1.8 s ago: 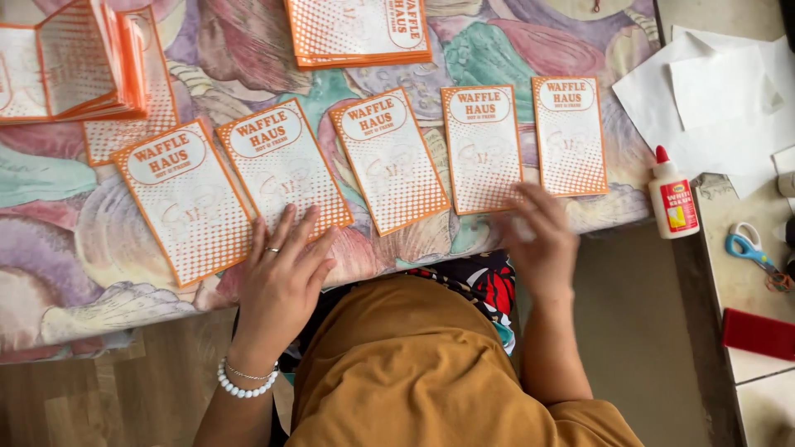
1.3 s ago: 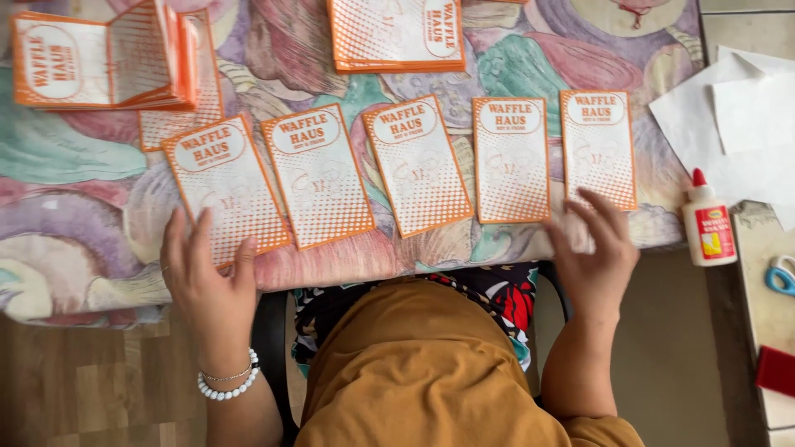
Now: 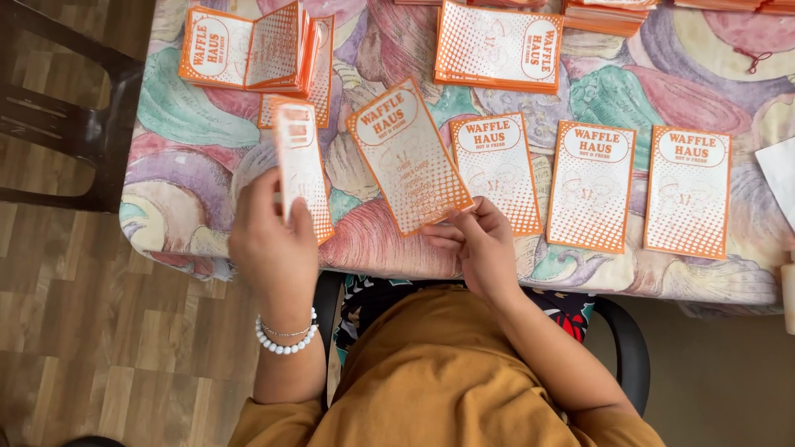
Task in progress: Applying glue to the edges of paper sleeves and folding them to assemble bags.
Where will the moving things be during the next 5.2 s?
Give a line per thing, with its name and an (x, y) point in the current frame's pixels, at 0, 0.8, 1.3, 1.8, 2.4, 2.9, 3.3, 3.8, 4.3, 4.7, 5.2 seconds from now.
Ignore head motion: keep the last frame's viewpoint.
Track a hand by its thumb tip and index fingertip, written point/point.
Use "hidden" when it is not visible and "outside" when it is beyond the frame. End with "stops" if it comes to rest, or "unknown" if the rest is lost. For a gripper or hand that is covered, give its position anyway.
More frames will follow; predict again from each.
orange and white paper sleeve: (302, 171) (354, 185) (330, 182) stops
orange and white paper sleeve: (410, 156) (418, 175) (423, 181) (412, 176) stops
orange and white paper sleeve: (496, 174) (496, 174) (496, 174) (505, 178) (518, 188) (546, 216) (534, 200) (504, 185) (499, 182) stops
orange and white paper sleeve: (591, 187) (591, 187) (591, 187) (591, 187) (591, 187) (591, 187) (641, 211) (663, 200) (639, 207) (643, 217) (589, 173)
left hand: (297, 203)/(283, 174) (347, 229)/(325, 195) (412, 231)/(413, 187) (396, 226)/(404, 190) (495, 236)/(518, 197) (523, 258)/(539, 218) (500, 247)/(505, 216) (508, 253)/(526, 223) (554, 277)/(586, 242) (605, 271)/(632, 243) (569, 237)/(605, 211)
right hand: (453, 212)/(459, 216) (446, 239)/(449, 215) (450, 246)/(459, 204) (483, 240)/(484, 238) (544, 274)/(556, 271) (586, 245)/(583, 239) (666, 263)/(673, 273) (670, 266)/(658, 281) (651, 266)/(645, 278) (683, 259)/(722, 234) (676, 249)/(675, 241)

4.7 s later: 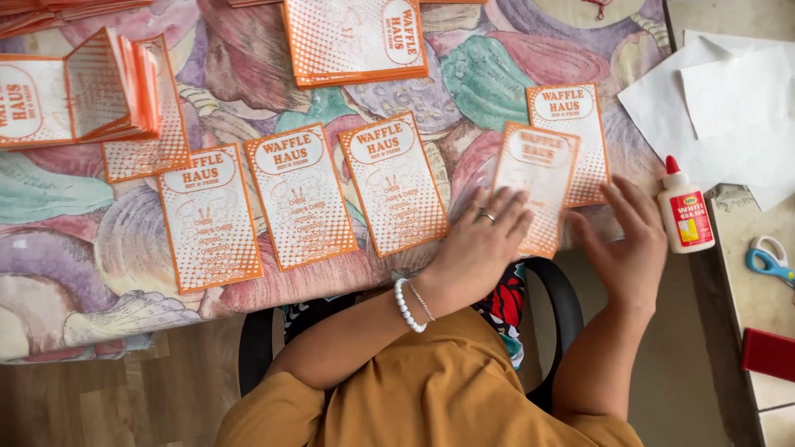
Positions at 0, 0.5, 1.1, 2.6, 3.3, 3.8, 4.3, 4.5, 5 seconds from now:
orange and white paper sleeve: (534, 184) (476, 152) (466, 154) stops
orange and white paper sleeve: (571, 130) (580, 146) (601, 153) (576, 167) (566, 159) stops
white glue bottle with red tip: (684, 211) (684, 211) (684, 211) (684, 211) (681, 214) (709, 267) (739, 324) (632, 257) (593, 243)
left hand: (514, 242)/(531, 210) (472, 220)/(497, 188) (554, 252)/(569, 214) (502, 245)/(513, 211) (487, 259)/(506, 233) (504, 257)/(513, 230) (495, 255)/(511, 228) (494, 259)/(508, 233) (491, 257)/(514, 236)
right hand: (578, 214)/(604, 183) (571, 205)/(568, 198) (605, 217)/(611, 230) (595, 217)/(601, 189) (682, 238)/(695, 207) unknown

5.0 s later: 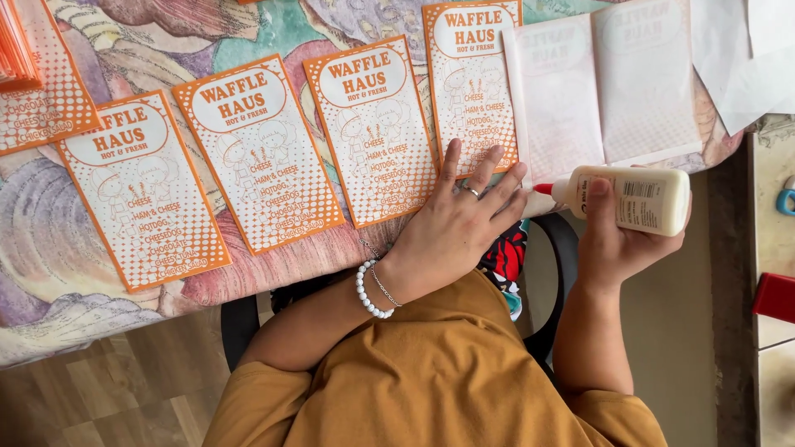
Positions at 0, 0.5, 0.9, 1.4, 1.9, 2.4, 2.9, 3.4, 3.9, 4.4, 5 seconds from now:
orange and white paper sleeve: (600, 92) (599, 90) (598, 91) (603, 93) (600, 97) (599, 96) (600, 97) (595, 98) (600, 101) (603, 104) (615, 101)
white glue bottle with red tip: (621, 199) (611, 205) (623, 208) (642, 210) (624, 213) (642, 212) (684, 202) (686, 208) (656, 210) (612, 211) (695, 209)
right hand: (604, 180)/(647, 184) (591, 185)/(647, 186) (605, 194)/(682, 215) (624, 197)/(696, 226) (603, 201)/(670, 227) (626, 197)/(699, 228) (679, 187)/(735, 211) (679, 194)/(733, 218) (638, 197)/(699, 224) (589, 200)/(666, 213) (714, 201)/(723, 206)

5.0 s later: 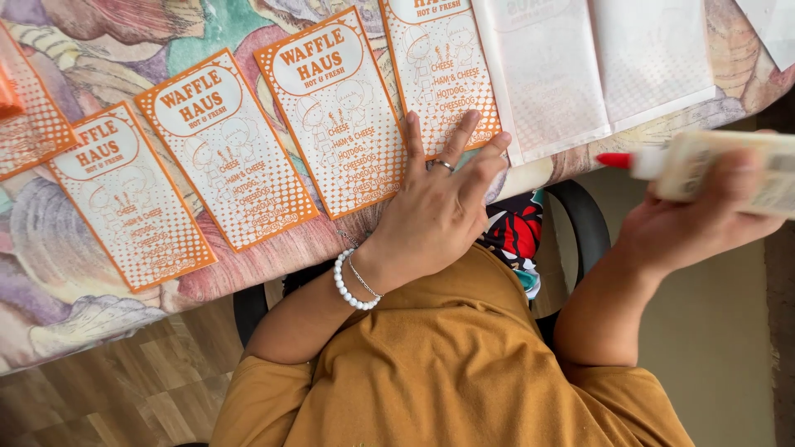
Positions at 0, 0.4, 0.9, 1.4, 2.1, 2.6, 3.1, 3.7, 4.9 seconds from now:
orange and white paper sleeve: (598, 52) (626, 35) (594, 24) outside outside outside stops
white glue bottle with red tip: (718, 170) outside outside (775, 191) (610, 113) (622, 118) (663, 106) (724, 91) outside
left hand: (484, 203)/(508, 162) (505, 104)/(576, 70) (561, 92)/(574, 13) (537, 92)/(544, 24) (520, 98)/(533, 58) stops
right hand: (741, 159)/(757, 163) outside outside outside/(782, 180) (578, 96)/(617, 95) (595, 94)/(663, 95) (646, 77)/(698, 80) (713, 62)/(771, 69) outside

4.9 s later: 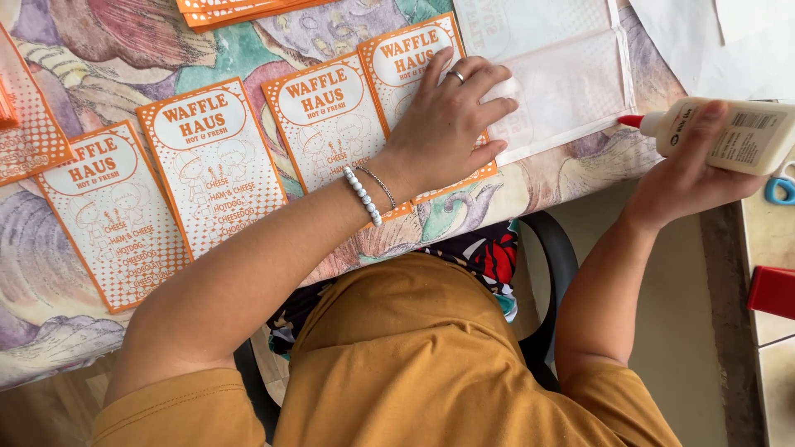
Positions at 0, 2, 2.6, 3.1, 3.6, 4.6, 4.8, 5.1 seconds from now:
orange and white paper sleeve: (544, 52) (537, 65) (533, 60) (525, 56) (540, 30) (491, 126) (505, 173) (504, 191)
white glue bottle with red tip: (723, 135) (762, 156) (728, 154) (759, 173) (715, 156) (749, 213) stops
left hand: (503, 145)/(510, 108) (167, 134)/(168, 164) (470, 43)/outside (465, 59)/outside (464, 2)/outside (381, 224)/(376, 222) (420, 255)/(440, 268) (431, 289)/(452, 283)
right hand: (723, 106)/(756, 113) (777, 148)/(742, 138) (716, 135)/(730, 138) (749, 174)/(725, 158) (708, 163)/(717, 161) (524, 226)/(575, 93) (519, 262)/(628, 111) (534, 213)/(647, 133)

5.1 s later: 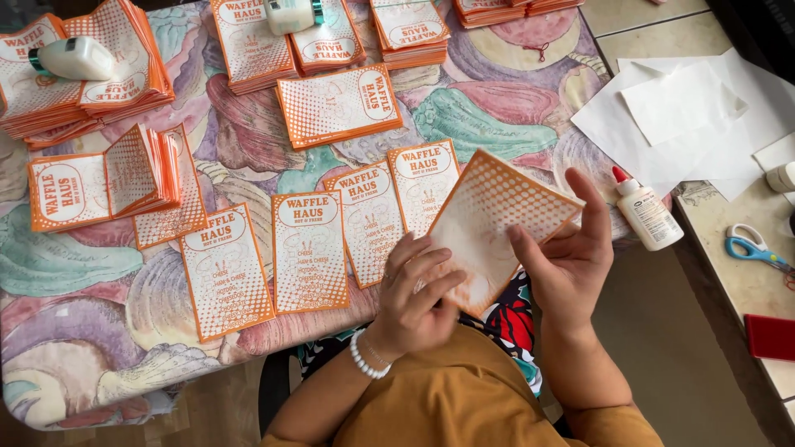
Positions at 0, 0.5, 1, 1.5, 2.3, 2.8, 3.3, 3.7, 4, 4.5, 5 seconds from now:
orange and white paper sleeve: (497, 230) (491, 259) (489, 264) (489, 265) (484, 288) (499, 268) (490, 254) (495, 237) (505, 258) (511, 249) (516, 254)
left hand: (447, 293)/(460, 278) (468, 238)/(462, 225) (463, 243)/(457, 232) (454, 237)/(459, 237) (467, 273)/(471, 271) (431, 251)/(439, 256) (470, 237)/(473, 239) (431, 235)/(431, 218) (449, 235)/(442, 229) (440, 232)/(437, 230) (437, 229)/(434, 230)
right hand: (513, 232)/(573, 177) (520, 257)/(595, 185) (528, 243)/(599, 187) (540, 245)/(574, 199) (501, 263)/(507, 273) (543, 235)/(552, 245) (596, 203)/(588, 208) (546, 246)/(581, 186) (561, 260)/(614, 178) (587, 229)/(641, 179) (592, 228)/(638, 189)

